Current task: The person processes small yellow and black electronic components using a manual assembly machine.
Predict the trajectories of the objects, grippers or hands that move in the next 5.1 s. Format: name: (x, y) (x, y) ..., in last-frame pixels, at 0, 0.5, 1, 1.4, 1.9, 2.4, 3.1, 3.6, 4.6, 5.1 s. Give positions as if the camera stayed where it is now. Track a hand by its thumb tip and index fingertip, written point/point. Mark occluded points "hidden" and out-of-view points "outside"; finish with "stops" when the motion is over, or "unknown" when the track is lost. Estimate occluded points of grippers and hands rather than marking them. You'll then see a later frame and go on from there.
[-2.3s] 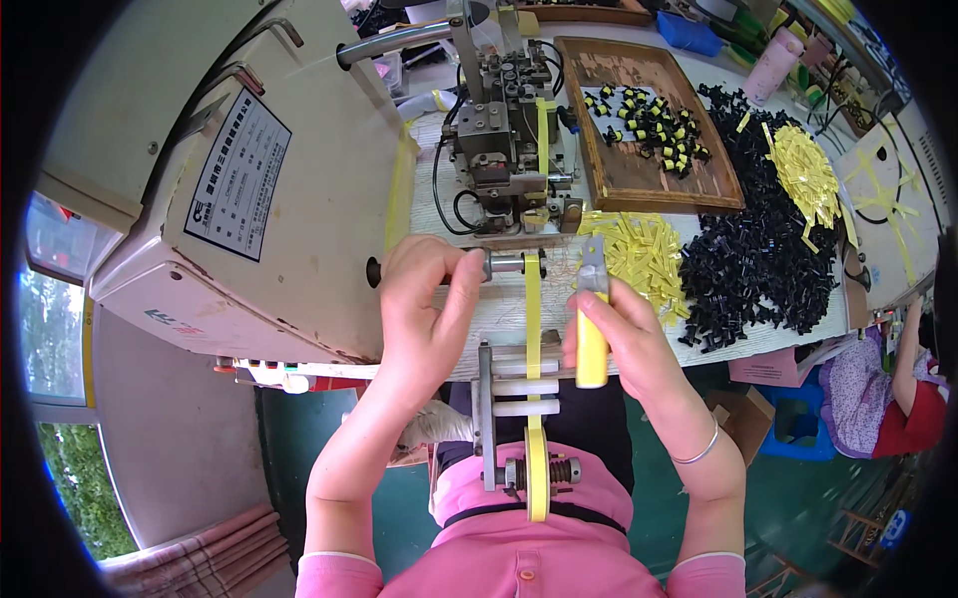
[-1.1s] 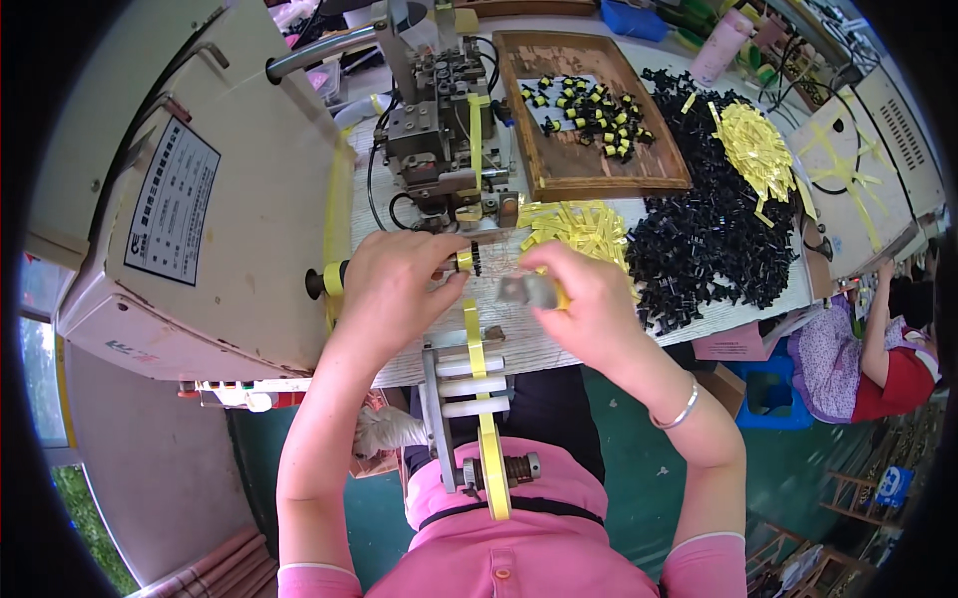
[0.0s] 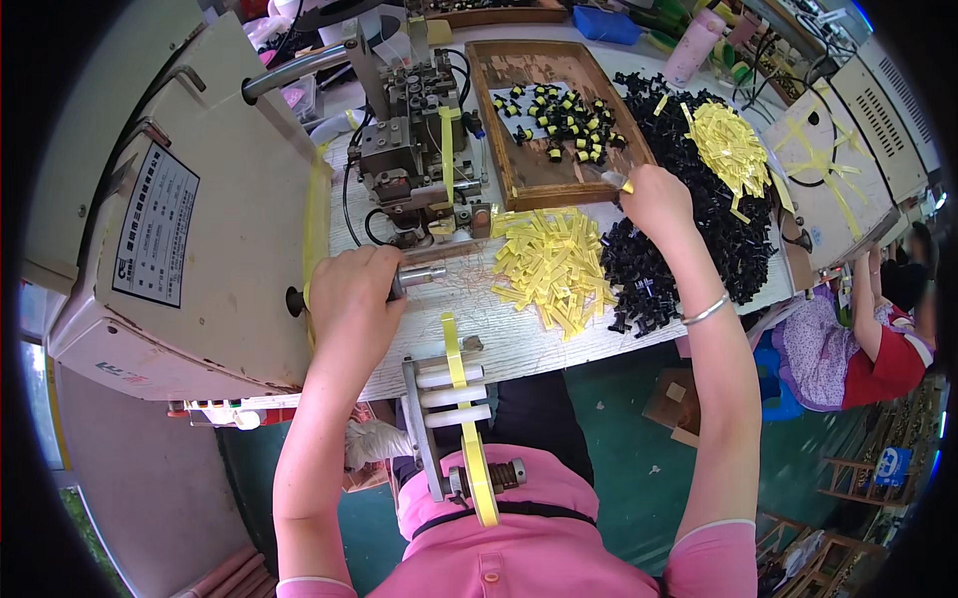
yellow utility knife: (626, 185) (493, 318) (510, 272) (496, 265) (491, 155) (507, 145) (524, 275) (520, 295) (517, 261) (505, 259)
left hand: (396, 293)/(394, 264) (451, 288)/(453, 251) (435, 285)/(427, 255) (434, 285)/(429, 257) (442, 283)/(437, 264) (442, 283)/(438, 265) (441, 284)/(430, 271) stops
right hand: (627, 194)/(631, 189) (489, 298)/(467, 271) (463, 275)/(472, 274) (450, 275)/(456, 282) (462, 155)/(479, 161) (464, 152)/(466, 165) (486, 265)/(487, 266) (473, 293)/(469, 301) (479, 262)/(479, 260) (474, 261)/(480, 260)

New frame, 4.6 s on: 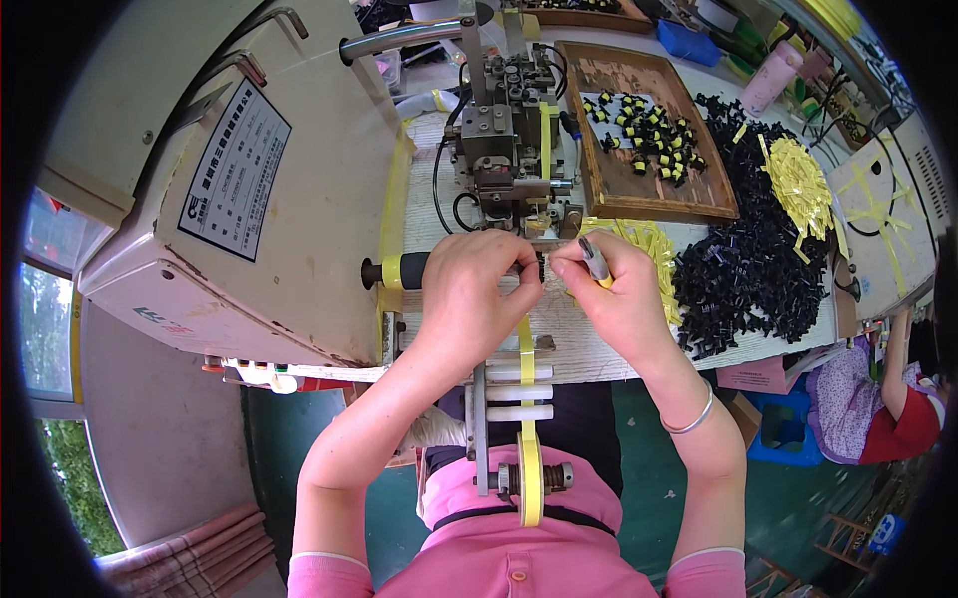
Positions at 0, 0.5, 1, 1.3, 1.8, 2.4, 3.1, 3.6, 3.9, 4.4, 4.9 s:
yellow utility knife: (599, 269) (585, 265) (584, 262) (583, 268) (577, 320) (581, 310) (571, 310) (570, 309) (601, 298) (626, 305) (584, 306)
left hand: (525, 273)/(520, 266) (520, 278)/(521, 268) (520, 280)/(524, 267) (532, 263)/(523, 250) (527, 266)/(519, 258) (529, 266)/(523, 258) (512, 276)/(513, 264) (519, 280)/(520, 265) (511, 287)/(512, 270) (515, 334)/(505, 340) (530, 325)/(525, 314)
right hand: (562, 264)/(562, 262) (554, 261)/(560, 262) (553, 257)/(568, 255) (550, 259)/(566, 248) (564, 280)/(550, 306) (548, 264)/(549, 296) (546, 263)/(539, 293) (548, 261)/(539, 291) (593, 256)/(573, 277) (582, 295)/(580, 310) (540, 314)/(540, 293)

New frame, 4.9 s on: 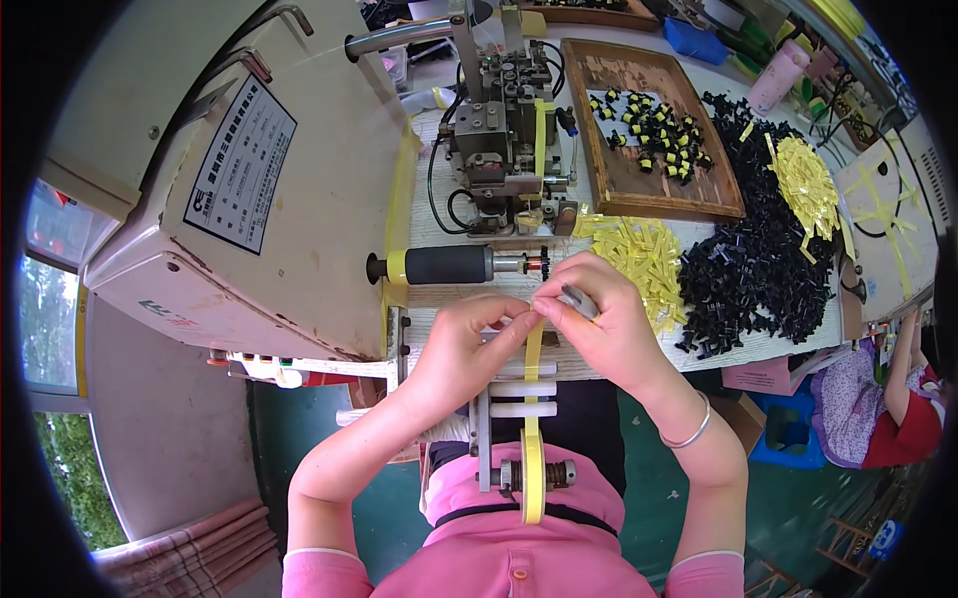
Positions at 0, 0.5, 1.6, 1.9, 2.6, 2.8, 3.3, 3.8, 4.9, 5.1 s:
yellow utility knife: (584, 305) (580, 305) (567, 236) (566, 250) (573, 249) (587, 265) (596, 269) (620, 261) (603, 265) (602, 265)
left hand: (530, 322)/(525, 312) (530, 242)/(520, 238) unknown
right hand: (539, 312)/(540, 291) (569, 304)/(570, 293) (528, 249)/(535, 250) (534, 248)/(539, 242) (532, 257)/(536, 260) (539, 261)/(550, 254) (549, 257)/(554, 258) (573, 250)/(575, 250) (561, 254)/(566, 260) (562, 254)/(567, 260)

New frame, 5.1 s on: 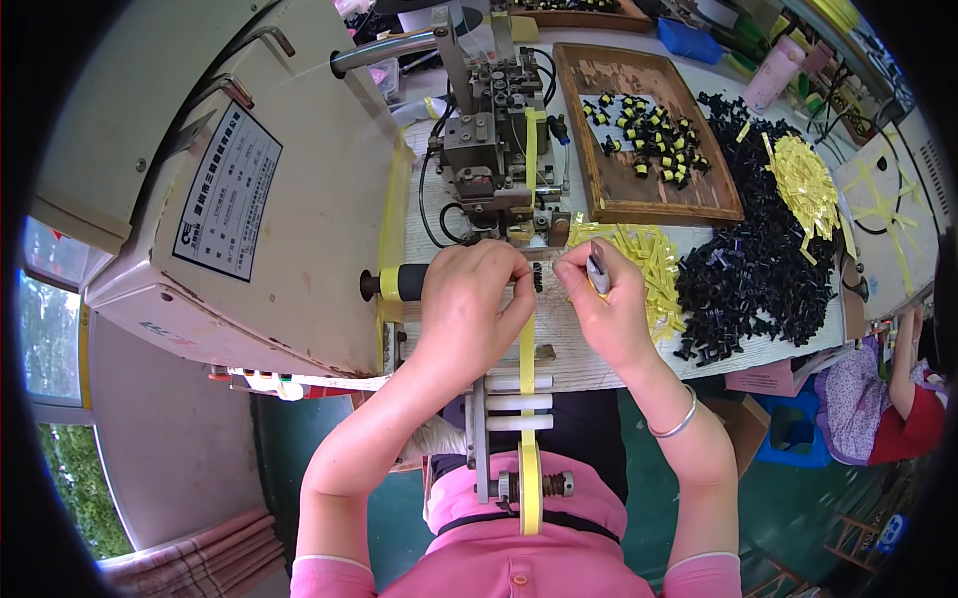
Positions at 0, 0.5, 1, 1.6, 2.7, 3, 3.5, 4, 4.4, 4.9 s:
yellow utility knife: (599, 275) (595, 288) (591, 288) (574, 332) (552, 342) (542, 345) (538, 335) (553, 342) (610, 270) (631, 267)
left hand: (520, 283)/(517, 274) (517, 293)/(520, 276) (515, 296)/(520, 276) (517, 283)/(515, 280) (526, 278)/(520, 270) (517, 274)/(519, 260) (515, 282)/(517, 265) (497, 277)/(498, 265) (495, 276)/(501, 264) (501, 281)/(505, 270)
right hand: (558, 265)/(563, 271) (555, 279)/(562, 284) (552, 279)/(560, 285) (560, 315)/(550, 327) (538, 308)/(528, 340) (531, 308)/(519, 341) (543, 286)/(520, 315) (519, 345)/(548, 336) (623, 272)/(614, 252) (641, 271)/(636, 253)

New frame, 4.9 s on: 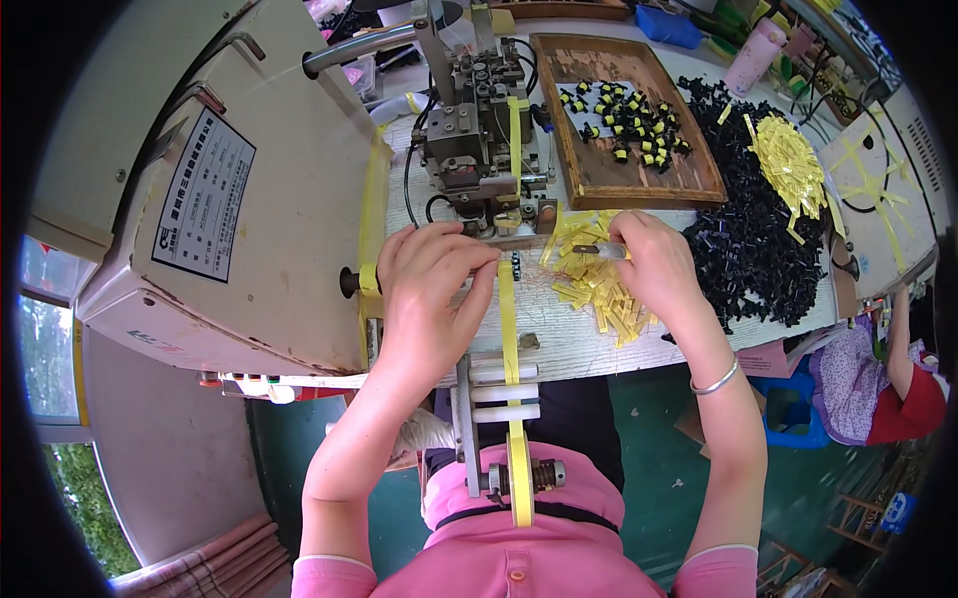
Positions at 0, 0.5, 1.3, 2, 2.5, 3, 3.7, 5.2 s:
yellow utility knife: (617, 251) (656, 291) (603, 307) (559, 302) (559, 302) (571, 304) (580, 291) (537, 339)
left hand: (485, 269)/(489, 257) (564, 278)/(560, 262) (522, 271)/(522, 270) (484, 280)/(502, 254) (496, 273)/(503, 254) (501, 257)/(495, 253) (504, 267)/(500, 258) (504, 276)/(499, 271)
right hand: (628, 254)/(622, 237) (640, 285)/(636, 273) (544, 318)/(542, 313) (517, 305)/(513, 306) (514, 305)/(510, 303) (530, 309)/(528, 303) (538, 277)/(538, 279) (527, 305)/(517, 335)

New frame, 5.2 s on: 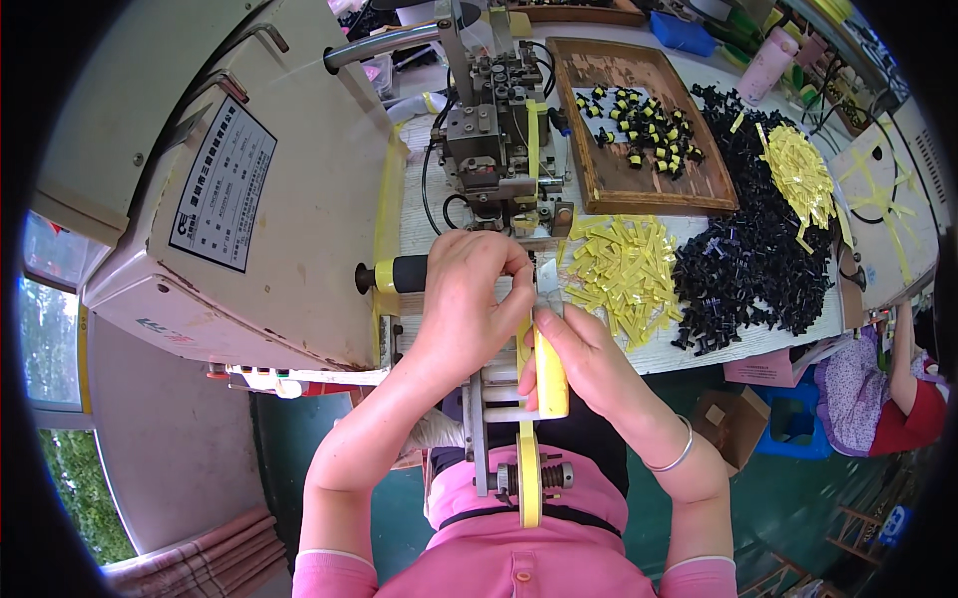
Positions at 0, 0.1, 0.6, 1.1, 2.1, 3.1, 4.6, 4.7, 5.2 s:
yellow utility knife: (549, 341) (544, 340) (562, 333) (561, 325) hidden (541, 301) (630, 259) (603, 266) (629, 276)
clump of black bobbins: hidden hidden hidden hidden hidden hidden (573, 274) (560, 273) (607, 257)
left hand: (518, 277)/(514, 272) (522, 278)/(515, 273) (427, 250)/(426, 273) (445, 256)/(441, 275) (511, 301)/(521, 254) (485, 276)/(476, 258) (536, 285)/(546, 249) (530, 284)/(544, 248) (582, 278)/(616, 242)
right hand: (541, 307)/(528, 337) (538, 306)/(522, 337) (518, 367)/(555, 335) (521, 352)/(543, 330) (579, 303)/(577, 296) (528, 293)/(525, 262) (598, 253)/(592, 249) (578, 255)/(568, 257) (615, 240)/(605, 246)

